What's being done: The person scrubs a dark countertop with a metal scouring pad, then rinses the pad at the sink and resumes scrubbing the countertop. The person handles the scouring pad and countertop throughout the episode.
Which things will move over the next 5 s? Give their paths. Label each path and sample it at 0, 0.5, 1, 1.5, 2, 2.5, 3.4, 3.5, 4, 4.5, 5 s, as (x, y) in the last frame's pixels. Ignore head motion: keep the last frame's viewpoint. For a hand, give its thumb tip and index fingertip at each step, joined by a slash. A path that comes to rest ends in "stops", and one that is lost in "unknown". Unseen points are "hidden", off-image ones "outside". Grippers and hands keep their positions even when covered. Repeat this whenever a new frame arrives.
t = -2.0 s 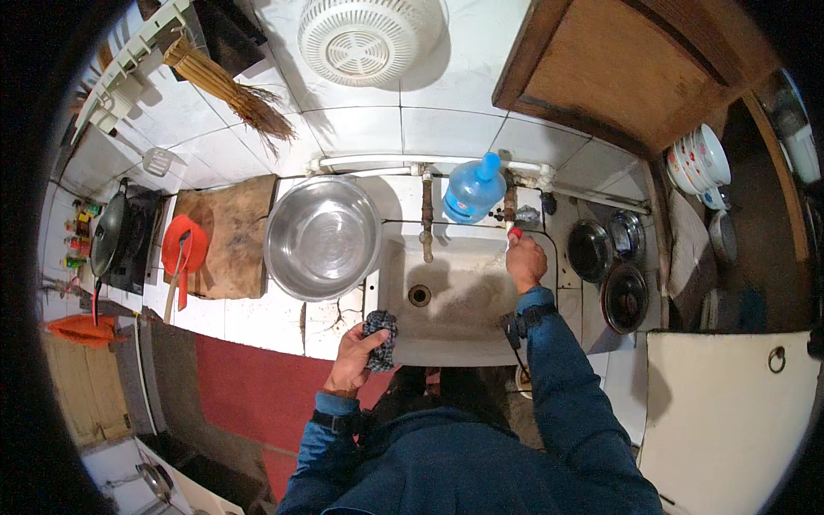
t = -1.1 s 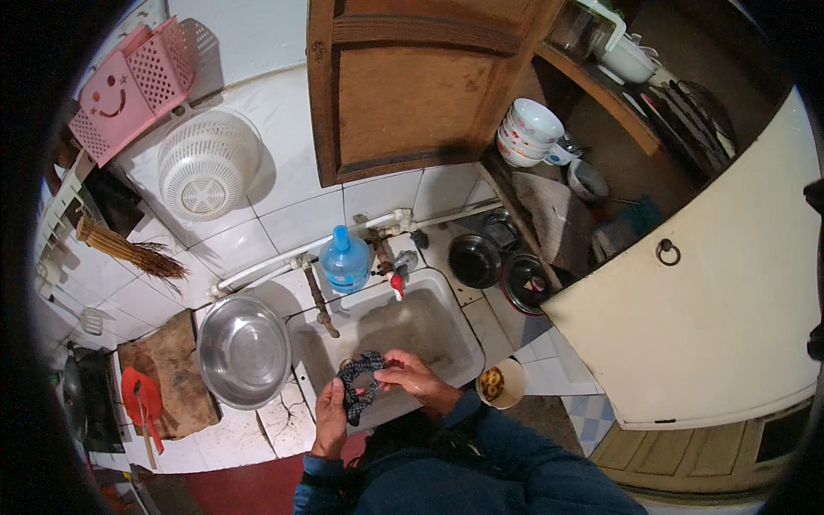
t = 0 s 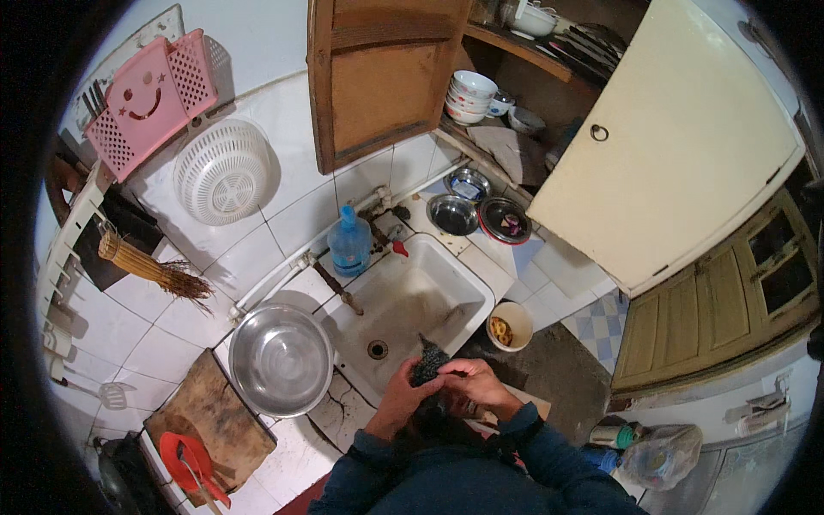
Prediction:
dark checkered cloth: (429, 368) (447, 381) (527, 390) (569, 415) (563, 438) (557, 449) (539, 437) (539, 435) (547, 447) (554, 440) (558, 436)
left hand: (434, 376)/(430, 364) (442, 384)/(433, 369) (475, 382)/(480, 381) (543, 416)/(545, 398) (566, 436)/(570, 423) (548, 446)/(550, 441) (539, 416)/(540, 416) (541, 419)/(543, 419) (545, 430)/(545, 428) (554, 423)/(553, 420) (554, 416)/(553, 413)
right hand: (441, 377)/(439, 374) (473, 385)/(472, 383) (562, 388)/(561, 386) (594, 425)/(598, 417) (578, 439)/(569, 436) (558, 448)/(558, 449) (546, 439)/(542, 435) (540, 439)/(536, 435) (555, 445)/(550, 448) (568, 438)/(570, 437) (574, 432)/(572, 435)

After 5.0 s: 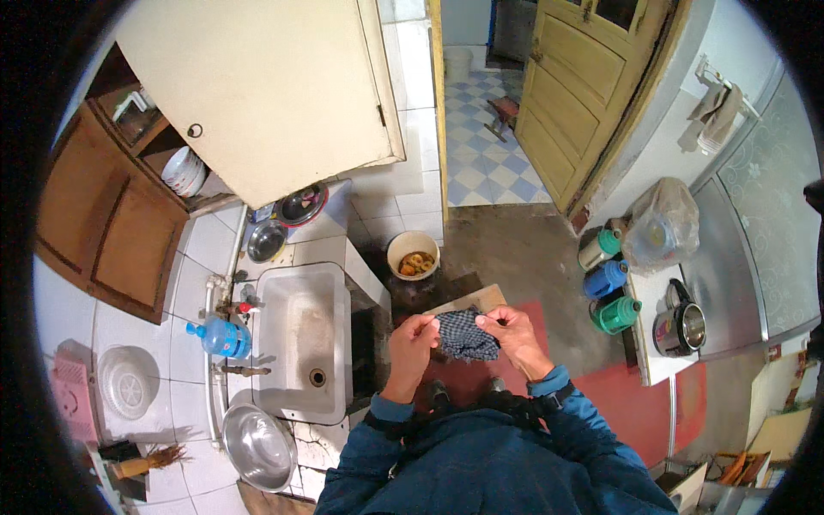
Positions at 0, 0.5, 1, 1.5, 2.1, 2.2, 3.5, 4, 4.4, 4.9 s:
dark checkered cloth: (465, 335) (509, 329) (514, 322) (552, 294) (535, 232) (536, 218) hidden hidden outside outside
left hand: (438, 323)/(439, 319) (500, 323)/(492, 318) (501, 331)/(492, 322) (486, 316)/(483, 312) (437, 175)/(423, 149) (426, 153)/(413, 118) outside unknown
right hand: (478, 319)/(481, 322) (520, 309)/(528, 304) (547, 295)/(549, 293) (574, 282)/(577, 278) (539, 207)/(543, 202) (531, 197)/(534, 191) unknown

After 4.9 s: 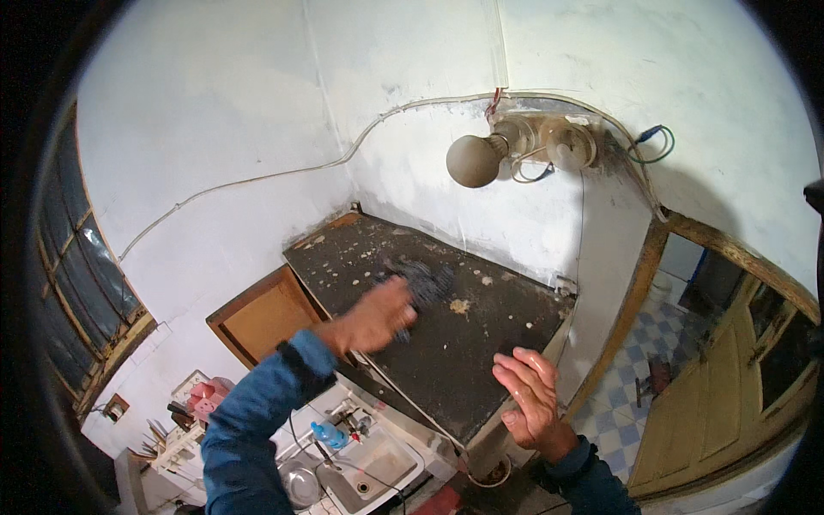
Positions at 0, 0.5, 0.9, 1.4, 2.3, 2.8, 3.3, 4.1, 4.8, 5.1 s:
dark checkered cloth: (418, 286) (395, 294) (364, 269) (482, 343) (438, 336) (396, 303) (409, 294) (446, 270) (453, 273) (455, 281)
left hand: (411, 314)/(408, 293) (370, 304)/(367, 289) (367, 290)/(366, 279) (453, 376)/(460, 348) (413, 363)/(420, 336) (371, 259)/(372, 265) (400, 308)/(401, 281) (443, 284)/(446, 262) (447, 241)/(450, 251) (411, 201)/(444, 231)
right hand: (503, 408)/(501, 366) (509, 406)/(499, 383) (512, 398)/(502, 380) (516, 400)/(507, 379) (511, 389)/(502, 376) (512, 388)/(503, 374) (509, 390)/(500, 379) (502, 402)/(497, 384) (516, 379)/(510, 377) (522, 356)/(524, 353)

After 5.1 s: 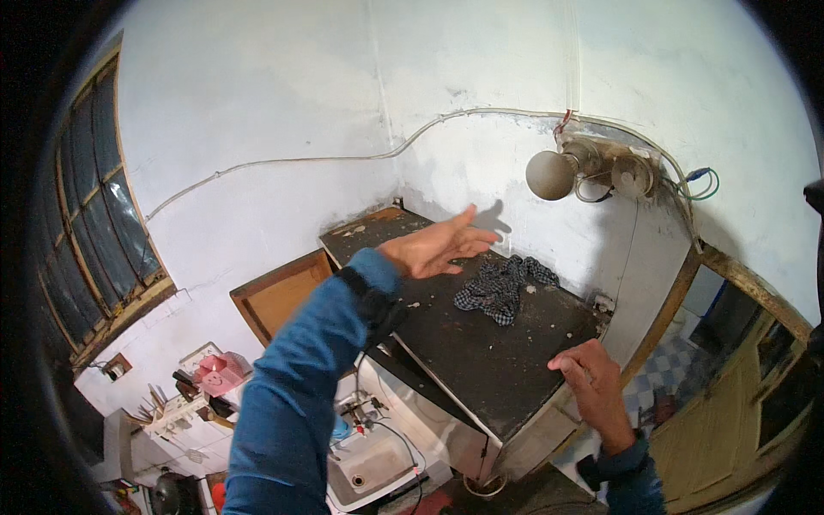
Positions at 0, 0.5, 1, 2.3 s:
dark checkered cloth: (502, 286) (503, 284) (429, 239) (395, 291)
left hand: (473, 203)/(496, 237) (402, 353)/(394, 306) (414, 327)/(422, 309) (416, 325)/(410, 309)
right hand: (560, 364)/(560, 361) (493, 315)/(512, 278) (428, 261)/(438, 245) (429, 318)/(420, 298)

